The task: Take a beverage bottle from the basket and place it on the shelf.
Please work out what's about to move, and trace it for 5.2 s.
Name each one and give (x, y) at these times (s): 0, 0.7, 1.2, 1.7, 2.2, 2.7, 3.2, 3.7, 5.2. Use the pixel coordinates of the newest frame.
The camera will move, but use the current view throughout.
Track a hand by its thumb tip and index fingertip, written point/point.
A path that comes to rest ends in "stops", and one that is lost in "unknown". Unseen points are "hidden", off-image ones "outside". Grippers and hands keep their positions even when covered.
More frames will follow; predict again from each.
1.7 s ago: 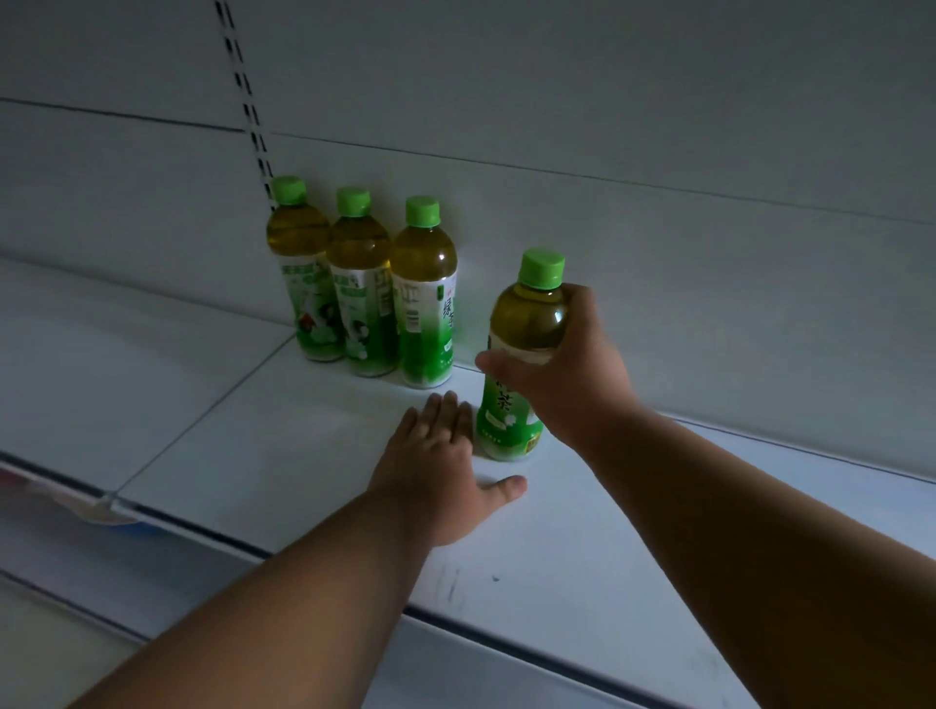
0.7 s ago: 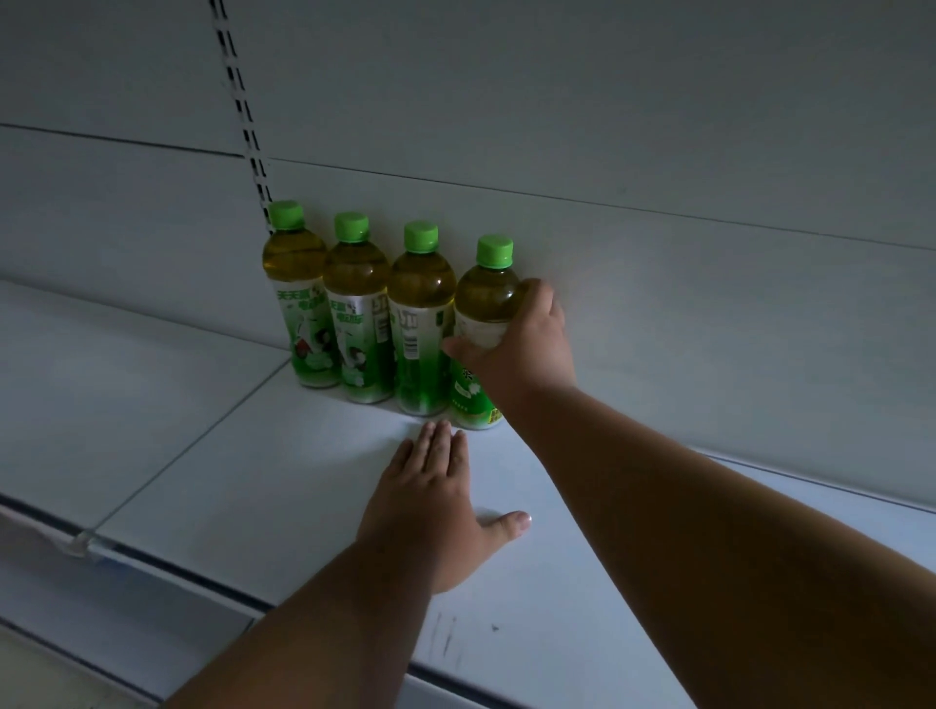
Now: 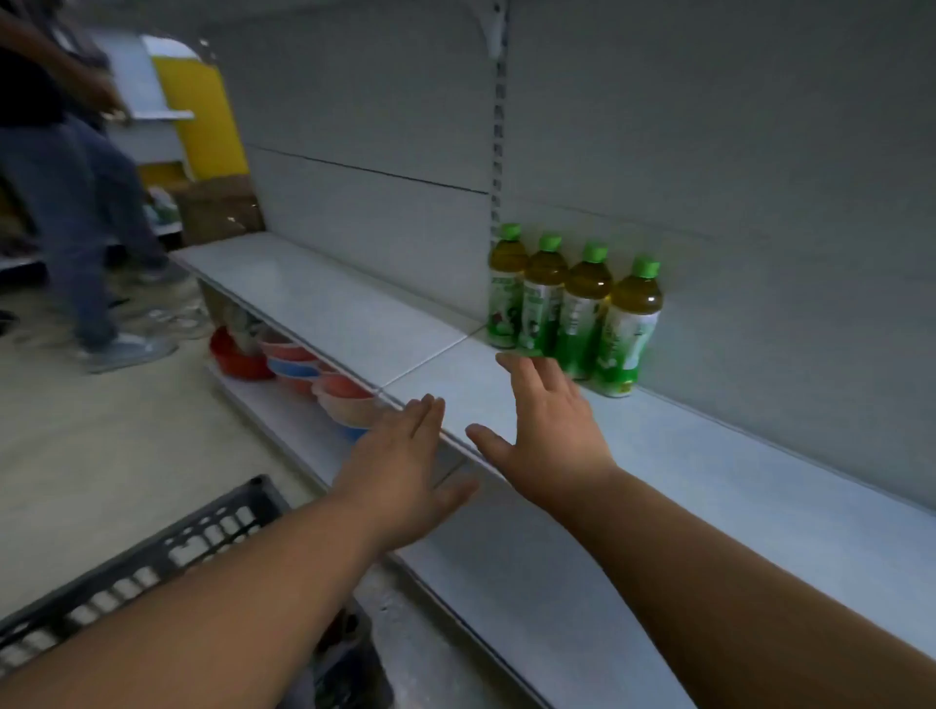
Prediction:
green tea bottle with green cap: hidden outside outside outside outside outside outside outside (703, 391)
left hand: (481, 468)/(442, 381) outside outside outside outside outside outside outside (677, 485)/(637, 383)
right hand: (468, 424)/(499, 351) outside outside outside outside outside outside outside (654, 372)/(711, 349)

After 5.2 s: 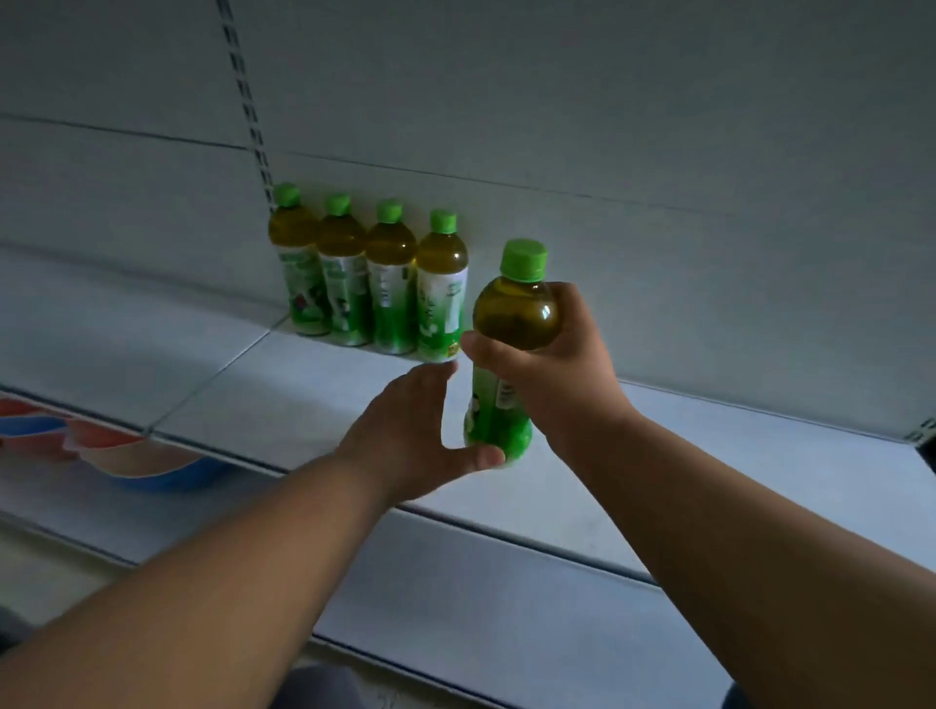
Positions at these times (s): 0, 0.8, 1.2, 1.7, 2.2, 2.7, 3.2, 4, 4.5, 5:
green tea bottle with green cap: (509, 351) (485, 323) (491, 292) stops
left hand: (507, 447)/(455, 349) (487, 425)/(443, 367) (489, 428)/(444, 366) (447, 422)/(400, 360) outside unknown
right hand: (458, 342)/(510, 303) (467, 365)/(498, 351) (473, 329)/(504, 317) (443, 373)/(472, 335) outside outside outside outside outside outside

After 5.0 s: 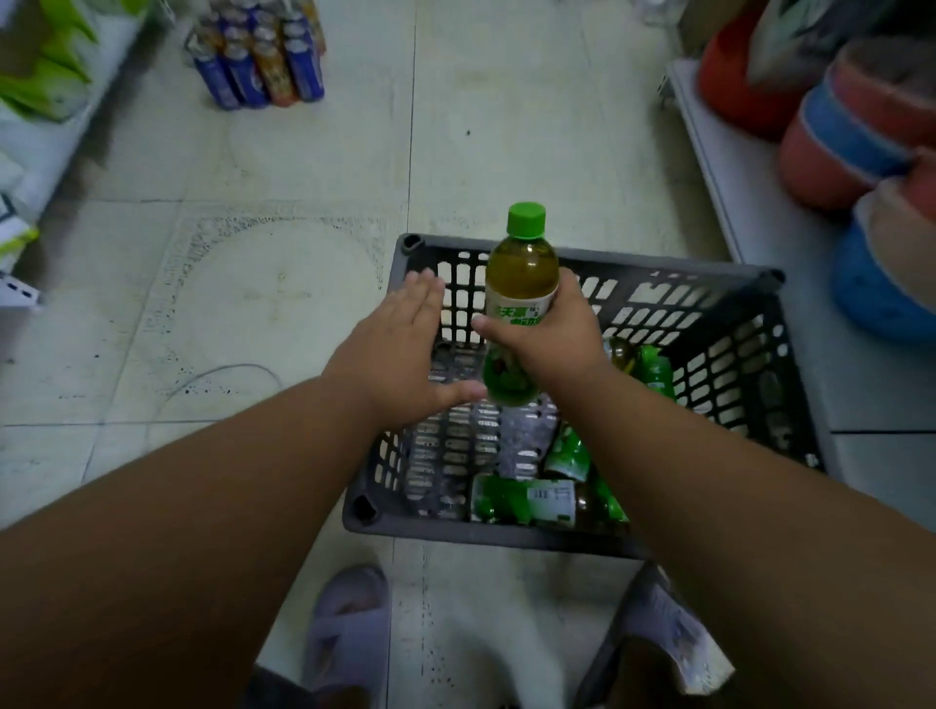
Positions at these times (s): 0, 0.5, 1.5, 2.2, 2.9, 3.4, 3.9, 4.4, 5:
green tea bottle with green cap: (518, 304) outside hidden outside outside outside stops
green tea bottle with green cap: (537, 501) (537, 501) (537, 501) (537, 501) (537, 501) (537, 501) (537, 501) (537, 501) (556, 495)
left hand: (490, 382)/(435, 270) outside/(933, 175) unknown

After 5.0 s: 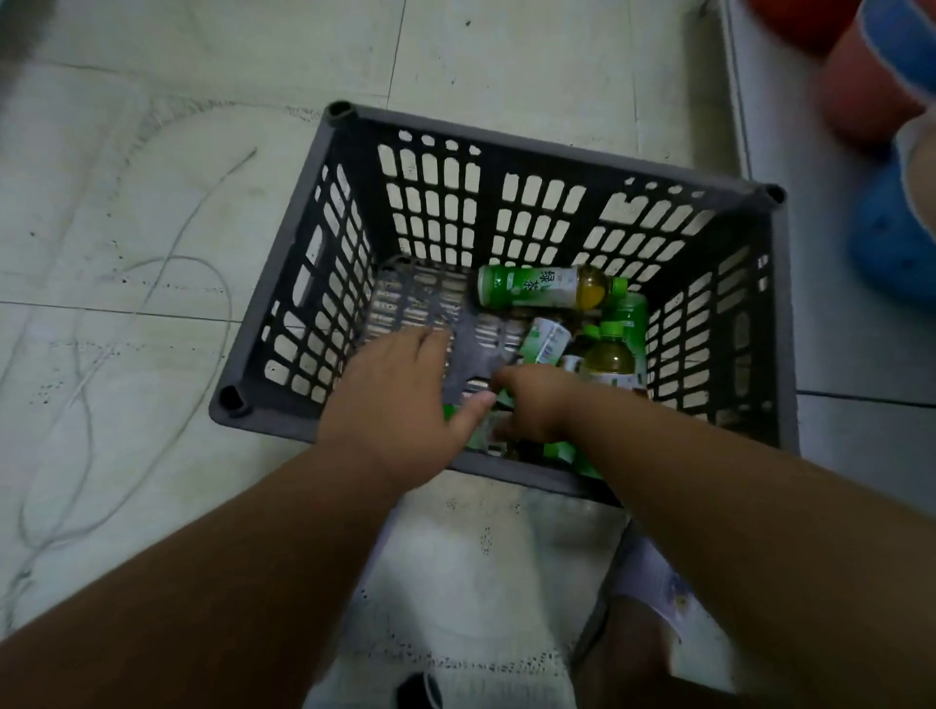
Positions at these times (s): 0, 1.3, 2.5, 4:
green tea bottle with green cap: (490, 428) (448, 341) hidden hidden
right hand: (493, 432)/(495, 387) (437, 367)/(446, 315) unknown

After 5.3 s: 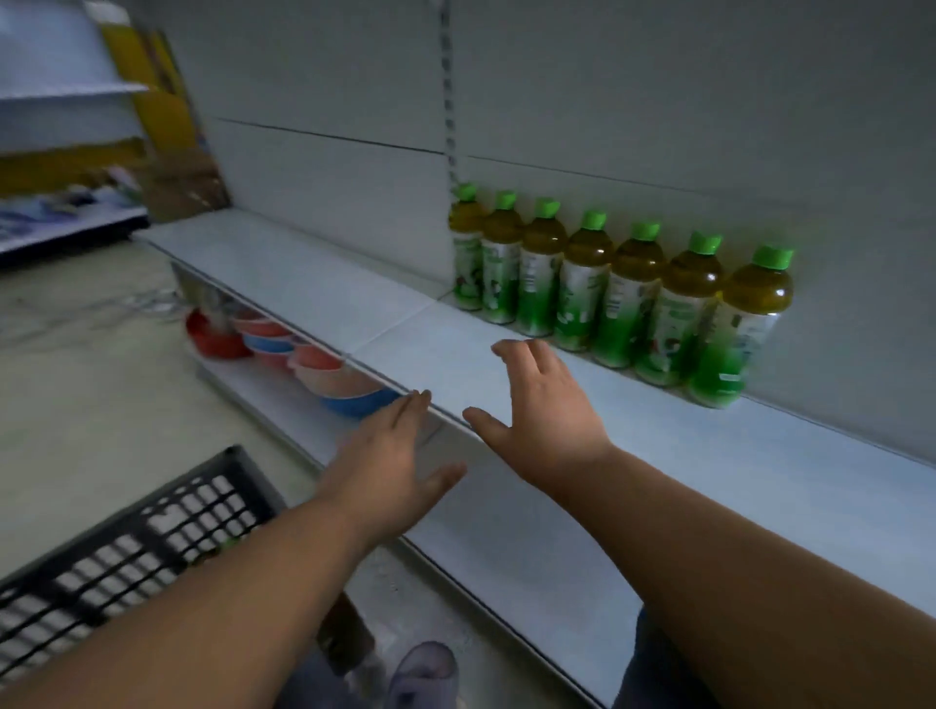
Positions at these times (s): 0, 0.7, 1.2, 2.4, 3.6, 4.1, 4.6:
green tea bottle with green cap: (268, 606) (268, 606) (282, 619) (163, 558) (637, 351) (785, 399) (788, 404)
left hand: (465, 459)/(426, 382) (89, 644)/(3, 603) (150, 657)/(60, 669) (122, 658)/(32, 638) (633, 458)/(575, 356) (757, 486)/(697, 401) (761, 493)/(706, 410)
right hand: (467, 408)/(492, 343) (107, 605)/(114, 545) (184, 633)/(199, 599) (26, 595)/(99, 521) (587, 322)/(670, 283) (750, 359)/(840, 347) (751, 411)/(818, 405)

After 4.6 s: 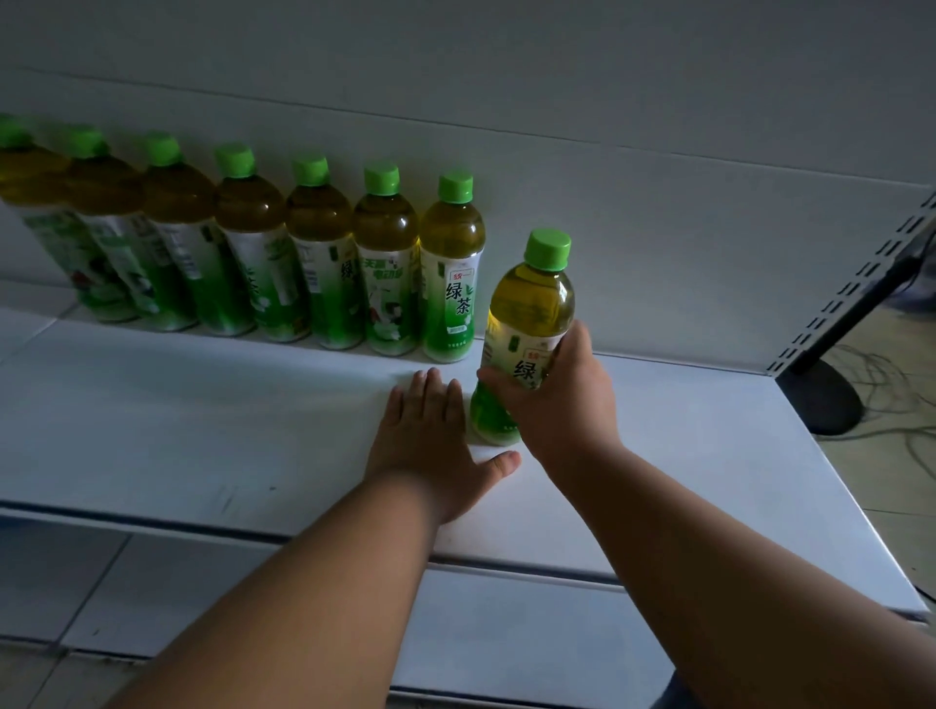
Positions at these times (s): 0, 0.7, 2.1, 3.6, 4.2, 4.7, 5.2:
green tea bottle with green cap: (522, 336) (515, 276) hidden hidden hidden hidden (346, 616)
right hand: (483, 369)/(537, 343) (476, 305)/(533, 278) outside outside outside unknown

